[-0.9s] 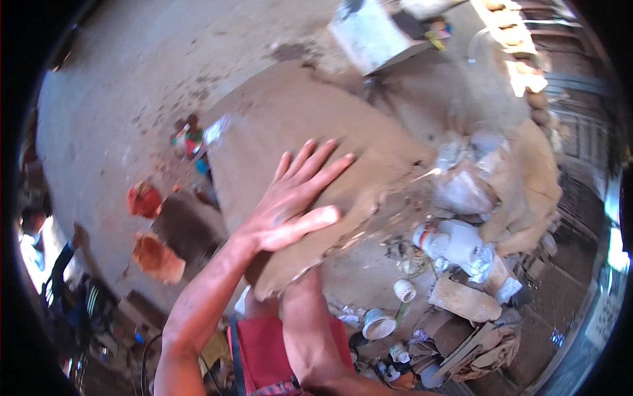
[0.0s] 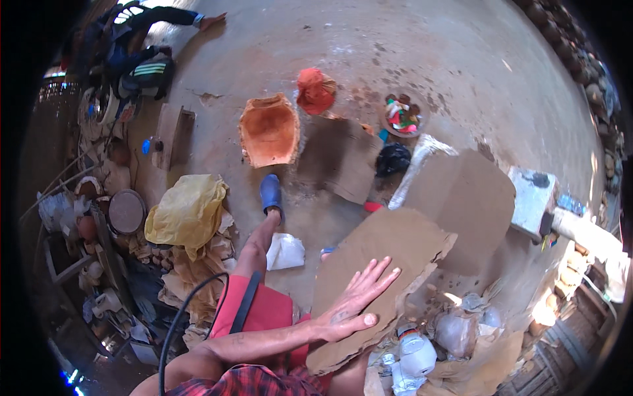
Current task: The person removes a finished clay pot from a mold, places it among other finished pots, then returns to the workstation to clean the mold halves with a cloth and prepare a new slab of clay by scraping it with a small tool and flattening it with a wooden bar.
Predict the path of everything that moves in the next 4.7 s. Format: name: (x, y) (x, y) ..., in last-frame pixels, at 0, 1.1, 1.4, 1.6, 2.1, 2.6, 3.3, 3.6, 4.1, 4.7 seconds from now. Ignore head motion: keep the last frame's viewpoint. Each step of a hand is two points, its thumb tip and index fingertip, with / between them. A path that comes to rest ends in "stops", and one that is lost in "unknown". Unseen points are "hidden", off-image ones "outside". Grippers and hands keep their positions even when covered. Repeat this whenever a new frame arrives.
flat brown clay slab: (381, 277) (281, 110) (281, 110) (286, 109) (256, 113) (259, 125) (265, 125) (256, 125) (263, 127) (262, 123)
left hand: (384, 332)/(401, 280) (265, 102)/(290, 90) (267, 102)/(287, 88) (267, 98)/(293, 89) (237, 120)/(261, 119) (232, 137)/(251, 139) (246, 144)/(240, 131) (245, 142)/(240, 124) (246, 145)/(240, 130) (247, 144)/(245, 124)

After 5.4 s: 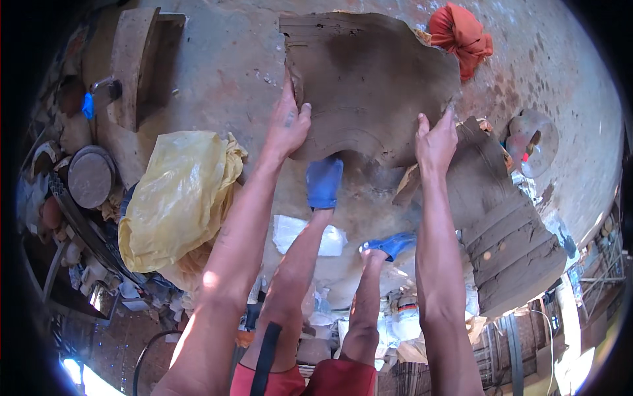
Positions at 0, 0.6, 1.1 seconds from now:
flat brown clay slab: (368, 87) (343, 84) (398, 122)
left hand: (310, 108)/(292, 73) (305, 100)/(270, 72) (336, 231)/(339, 190)
right hand: (422, 116)/(447, 105) (405, 134)/(449, 113) (384, 319)/(395, 307)

